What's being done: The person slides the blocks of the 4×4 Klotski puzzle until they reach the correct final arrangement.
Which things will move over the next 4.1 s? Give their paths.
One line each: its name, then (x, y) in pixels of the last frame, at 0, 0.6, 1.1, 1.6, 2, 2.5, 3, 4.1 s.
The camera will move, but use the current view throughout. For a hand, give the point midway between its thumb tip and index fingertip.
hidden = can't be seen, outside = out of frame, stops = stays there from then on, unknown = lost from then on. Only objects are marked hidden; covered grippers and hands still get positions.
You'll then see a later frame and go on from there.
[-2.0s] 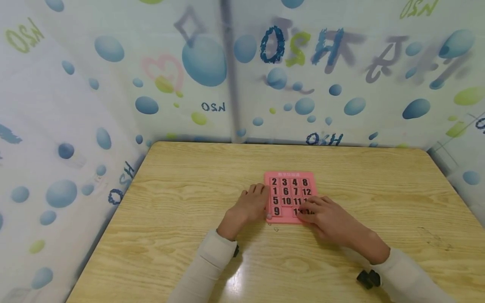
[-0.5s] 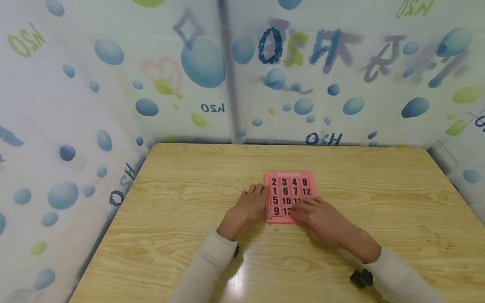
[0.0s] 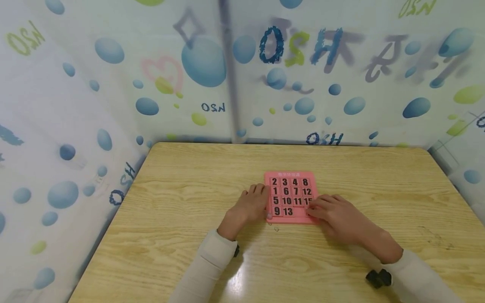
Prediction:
pink number 14 tile: (310, 212) (308, 212) (304, 212) (300, 212) stops

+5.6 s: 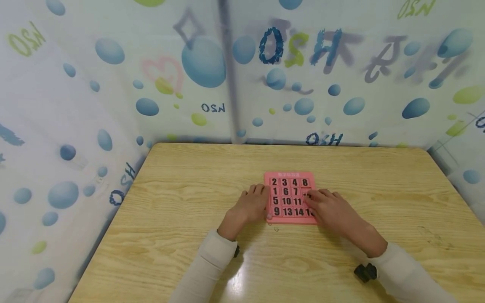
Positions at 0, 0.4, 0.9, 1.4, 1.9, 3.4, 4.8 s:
pink number 8 tile: (305, 182) (305, 182) (305, 182) (305, 182) (305, 183) (306, 192) hidden
right hand: (303, 205) (303, 208) (303, 210) (299, 196) (298, 193) (298, 202) (293, 192)

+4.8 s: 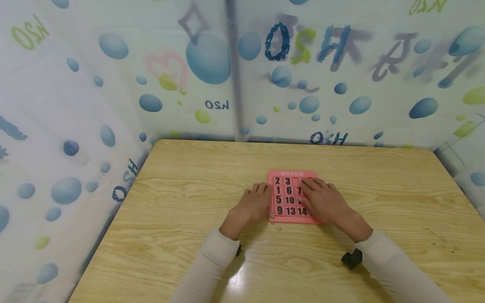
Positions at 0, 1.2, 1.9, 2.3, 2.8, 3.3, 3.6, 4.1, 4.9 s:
pink number 2 tile: (277, 181) (277, 181) (277, 181) (277, 181) (277, 181) (277, 181) (277, 181) (282, 179) (287, 180)
right hand: (296, 192) (286, 191) (284, 191) (289, 192) (292, 192) (285, 190) (273, 190) (275, 191) (282, 191)

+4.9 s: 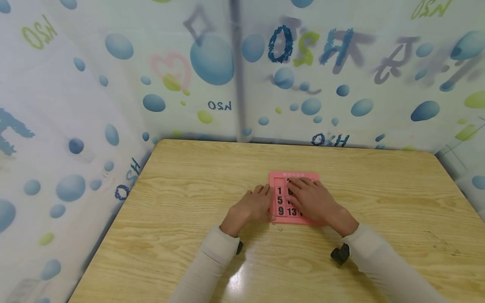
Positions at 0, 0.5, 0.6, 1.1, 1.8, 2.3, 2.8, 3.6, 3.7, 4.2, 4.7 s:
right hand: (283, 191) (279, 198) (278, 200) (277, 200) (276, 195) (276, 193) (276, 192) (276, 211) (277, 212) (276, 207) (276, 202)

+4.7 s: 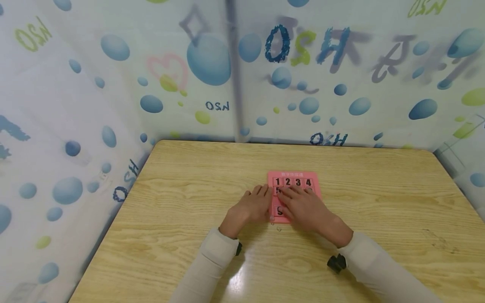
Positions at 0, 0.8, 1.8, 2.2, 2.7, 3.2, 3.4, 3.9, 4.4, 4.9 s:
pink number 9 tile: (280, 211) (280, 211) (280, 210) (280, 208) (279, 202) stops
right hand: (275, 202) (275, 206) (277, 220) (278, 217) (279, 213) (278, 212) (282, 213) (288, 220) (283, 221) (279, 221)

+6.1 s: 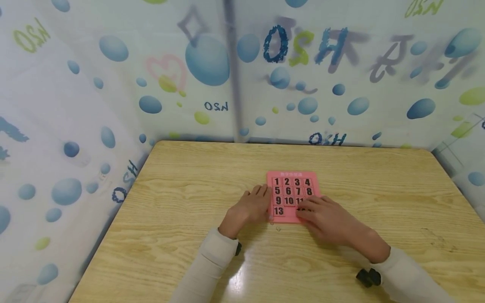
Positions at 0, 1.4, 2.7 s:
pink number 14 tile: (300, 211) (293, 211) (290, 212)
right hand: (294, 219) (289, 221) (311, 220)

